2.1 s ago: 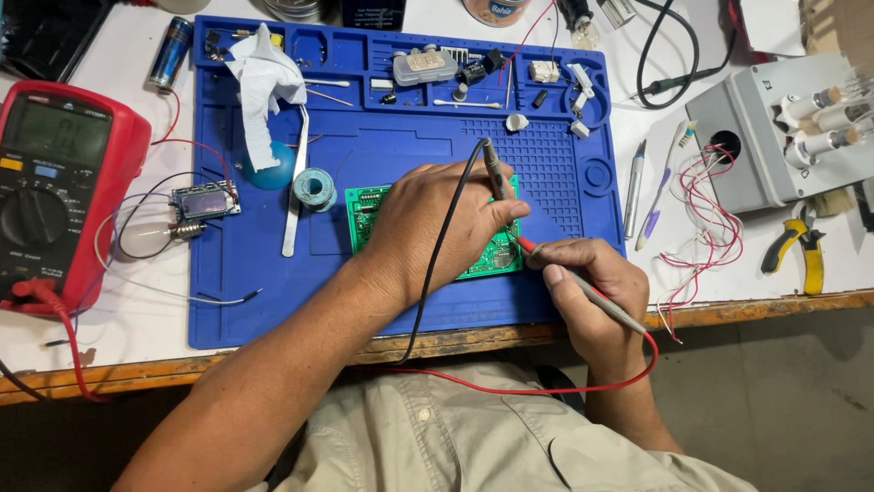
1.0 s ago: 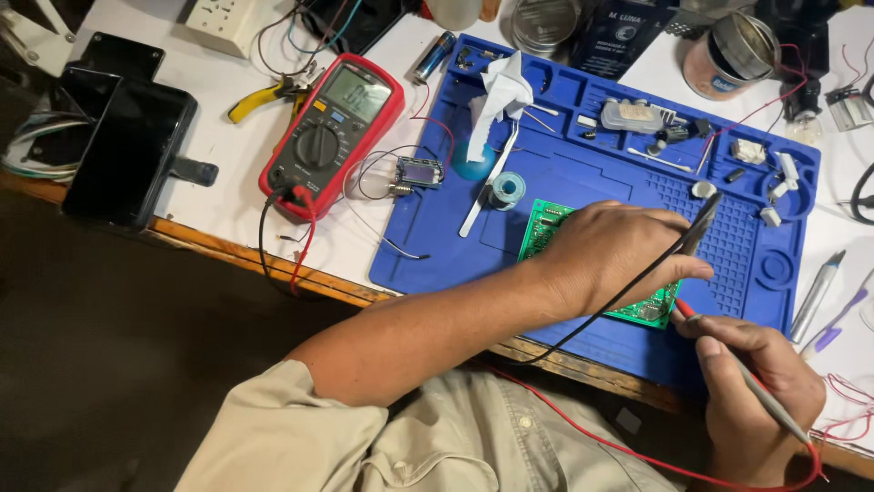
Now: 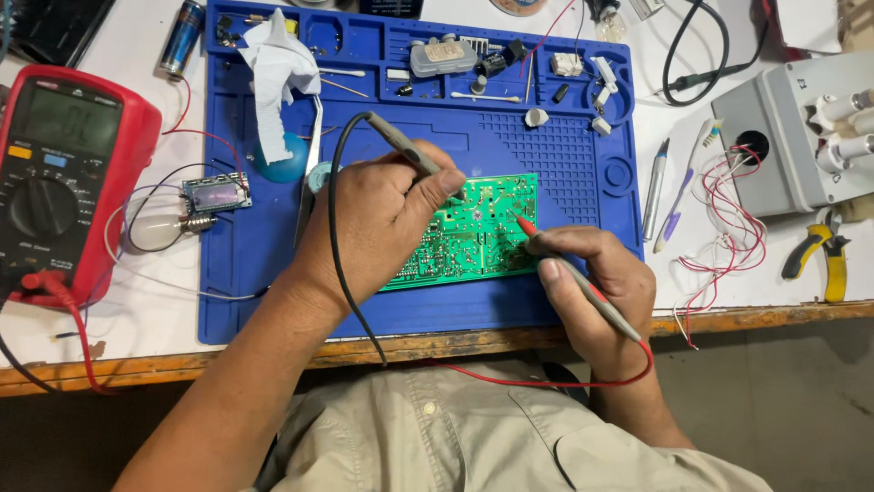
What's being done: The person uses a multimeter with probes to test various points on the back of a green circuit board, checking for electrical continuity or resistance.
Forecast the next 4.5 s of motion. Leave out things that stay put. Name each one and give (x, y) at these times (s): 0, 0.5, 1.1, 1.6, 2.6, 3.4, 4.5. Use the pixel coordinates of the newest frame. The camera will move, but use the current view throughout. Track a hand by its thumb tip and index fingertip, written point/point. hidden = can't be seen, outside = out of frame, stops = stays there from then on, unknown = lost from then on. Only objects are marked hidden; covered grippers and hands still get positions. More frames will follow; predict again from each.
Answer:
green and white circuit board: (453, 234) (461, 237) (474, 308) (468, 294) (466, 297) (447, 248) (448, 246)
gray probe with black lead: (407, 149) (403, 175) (404, 463) (395, 453) (427, 486) (346, 156) (391, 227)
red and gray probe with red lead: (579, 280) (599, 263) (597, 307) (596, 308) (602, 300) (563, 217) (549, 304)
left hand: (456, 172)/(451, 188) (463, 193)/(456, 195) (469, 478)/(479, 409) (463, 444)/(470, 401) (493, 466)/(481, 421) (395, 145)/(420, 152) (438, 238)/(434, 237)
right hand: (548, 265)/(542, 244) (575, 246)/(578, 209) (567, 308)/(576, 306) (558, 302)/(577, 321) (570, 299)/(585, 309) (527, 214)/(539, 184) (520, 293)/(514, 282)

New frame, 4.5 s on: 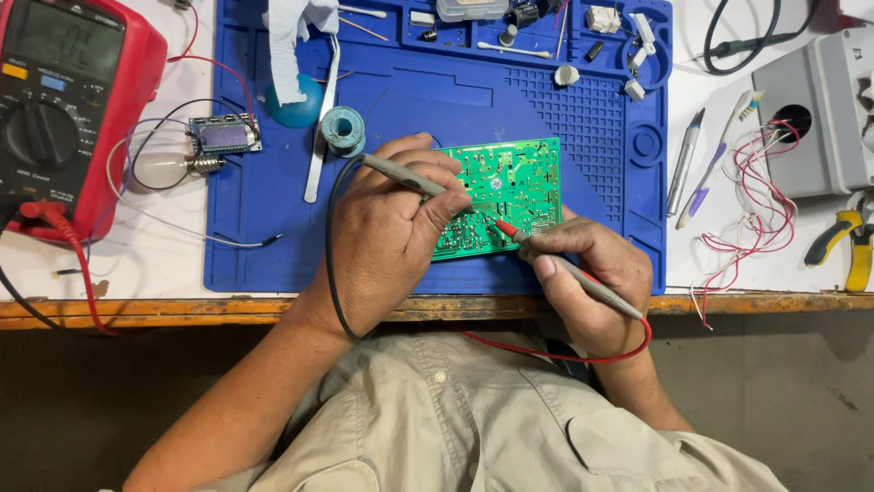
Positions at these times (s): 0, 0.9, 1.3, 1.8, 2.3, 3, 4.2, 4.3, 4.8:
green and white circuit board: (472, 201) (477, 203) (469, 201) (488, 197) (490, 199) (493, 198) (475, 206) stops
gray probe with black lead: (412, 179) (433, 199) (432, 201) (458, 189) (461, 189) (466, 184) (385, 178) (376, 177) (334, 238)
red and gray probe with red lead: (571, 271) (573, 274) (570, 271) (591, 268) (593, 269) (593, 267) (603, 260) (615, 255) (614, 227)
left hand: (462, 193)/(456, 193) (480, 211)/(467, 202) (480, 213)/(464, 201) (496, 211)/(475, 204) (498, 210)/(474, 207) (503, 212)/(477, 201) (450, 189)/(451, 183) (440, 185)/(448, 178) (383, 219)/(389, 161)
right hand: (541, 258)/(535, 247) (545, 260)/(535, 253) (536, 256)/(530, 251) (554, 252)/(552, 247) (555, 252)/(554, 246) (554, 252)/(553, 244) (586, 247)/(574, 226) (602, 241)/(585, 212) (575, 218)/(585, 183)

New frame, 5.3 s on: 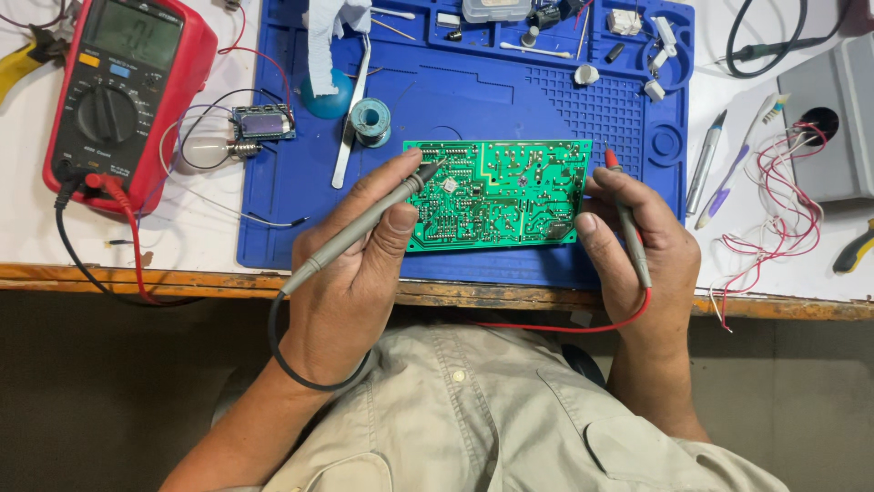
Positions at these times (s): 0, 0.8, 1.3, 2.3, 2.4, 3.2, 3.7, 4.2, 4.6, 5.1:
gray probe with black lead: (359, 228) (380, 241) (379, 239) (375, 235) (374, 236) (377, 231) stops
red and gray probe with red lead: (627, 221) (638, 222) (637, 223) (632, 220) (633, 221) (630, 220) (649, 232) (585, 253) (582, 252) (634, 236)
left hand: (409, 211)/(416, 159) (427, 230)/(435, 175) (425, 227)/(430, 175) (424, 222)/(426, 169) (424, 225)/(427, 171) (423, 220)/(426, 170) (424, 217)/(426, 168) (423, 215)/(430, 176) stops
right hand: (582, 218)/(600, 178) (588, 218)/(611, 179) (589, 219)/(610, 179) (586, 218)/(605, 179) (585, 218)/(605, 180) (588, 216)/(602, 176) (638, 250)/(646, 161) (560, 246)/(553, 209) (557, 248)/(548, 212) (619, 224)/(624, 185)

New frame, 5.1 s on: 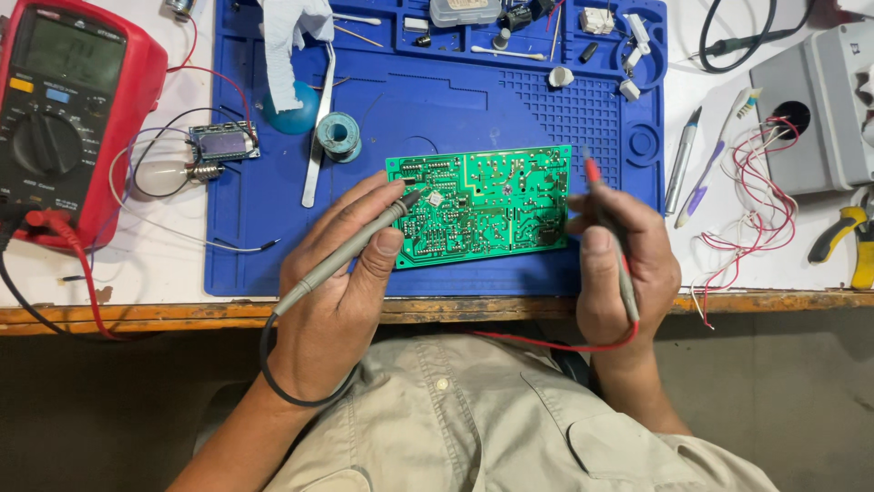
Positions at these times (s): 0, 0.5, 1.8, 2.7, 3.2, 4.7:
green and white circuit board: (478, 206) (504, 211) (484, 191) (500, 184) (501, 167) (507, 170)
gray probe with black lead: (348, 250) (340, 286) (337, 304) (343, 266) (357, 229) (440, 169)
red and gray probe with red lead: (613, 242) (634, 230) (614, 237) (639, 196) (638, 173) (687, 230)
left hand: (394, 234)/(403, 190) (398, 267)/(409, 208) (380, 282)/(395, 225) (392, 245)/(402, 184) (405, 214)/(415, 153) (500, 168)/(487, 154)
right hand: (598, 231)/(602, 189) (600, 215)/(612, 194) (576, 234)/(584, 247) (595, 193)/(616, 181) (593, 165)/(616, 150) (676, 226)/(627, 151)

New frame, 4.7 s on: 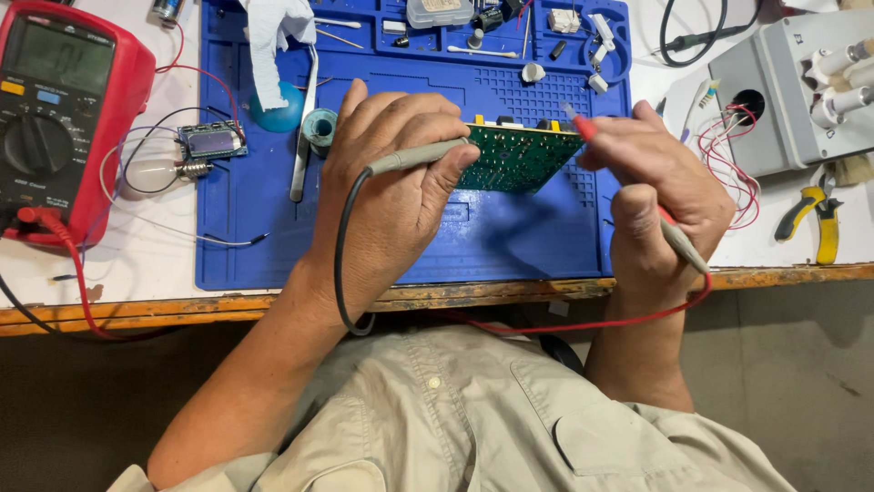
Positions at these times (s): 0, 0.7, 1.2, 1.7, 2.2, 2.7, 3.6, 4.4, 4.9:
green and white circuit board: (481, 154) (482, 152) (480, 154) (481, 157) (481, 154) (485, 156) (500, 153) stops
gray probe with black lead: (418, 156) (423, 158) (419, 158) (417, 163) (434, 173) (435, 176) (463, 170) (453, 166) (458, 170)
red and gray probe with red lead: (647, 201) (591, 204) (594, 203) (595, 206) (594, 207) (594, 212) (609, 210) stops
left hand: (473, 151)/(462, 142) (475, 154)/(462, 143) (471, 155)/(462, 142) (469, 162)/(462, 145) (480, 171)/(470, 154) (483, 166)/(469, 151) (506, 163)/(464, 154) (494, 163)/(469, 152) (498, 164)/(470, 156)
right hand: (635, 195)/(591, 133) (530, 174)/(533, 163) (535, 170)/(536, 162) (534, 172)/(536, 165) (533, 172)/(536, 165) (532, 176)/(536, 168) (540, 172)/(549, 167) stops

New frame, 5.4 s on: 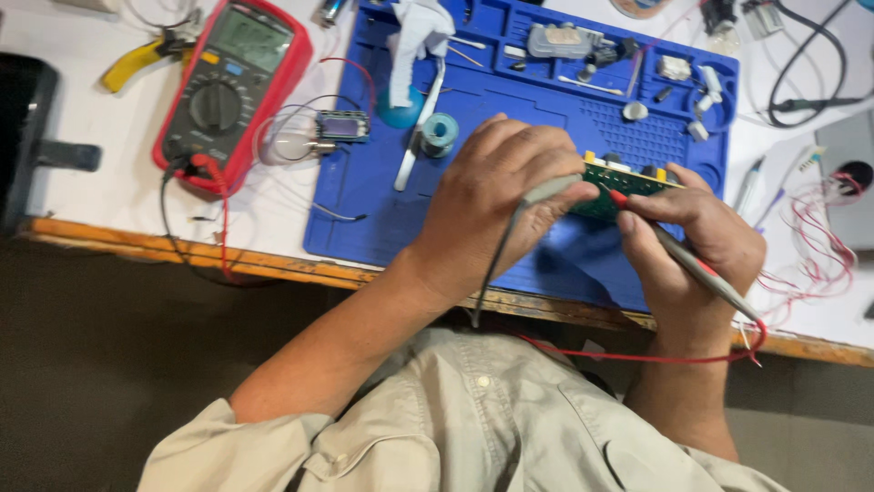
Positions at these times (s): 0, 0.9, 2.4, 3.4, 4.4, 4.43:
green and white circuit board: (598, 186) (566, 214) (547, 202) stops
gray probe with black lead: (550, 189) (427, 210) (432, 240) (426, 236) stops
red and gray probe with red lead: (684, 257) (696, 277) (654, 274) stops
left hand: (600, 190)/(572, 176) (467, 198)/(501, 196) (466, 242)/(505, 229) (456, 235)/(490, 219) stops
right hand: (627, 212)/(635, 203) (663, 243)/(647, 226) (602, 262)/(621, 260) (602, 260)/(628, 254) (611, 258)/(627, 246) (611, 257)/(627, 246)

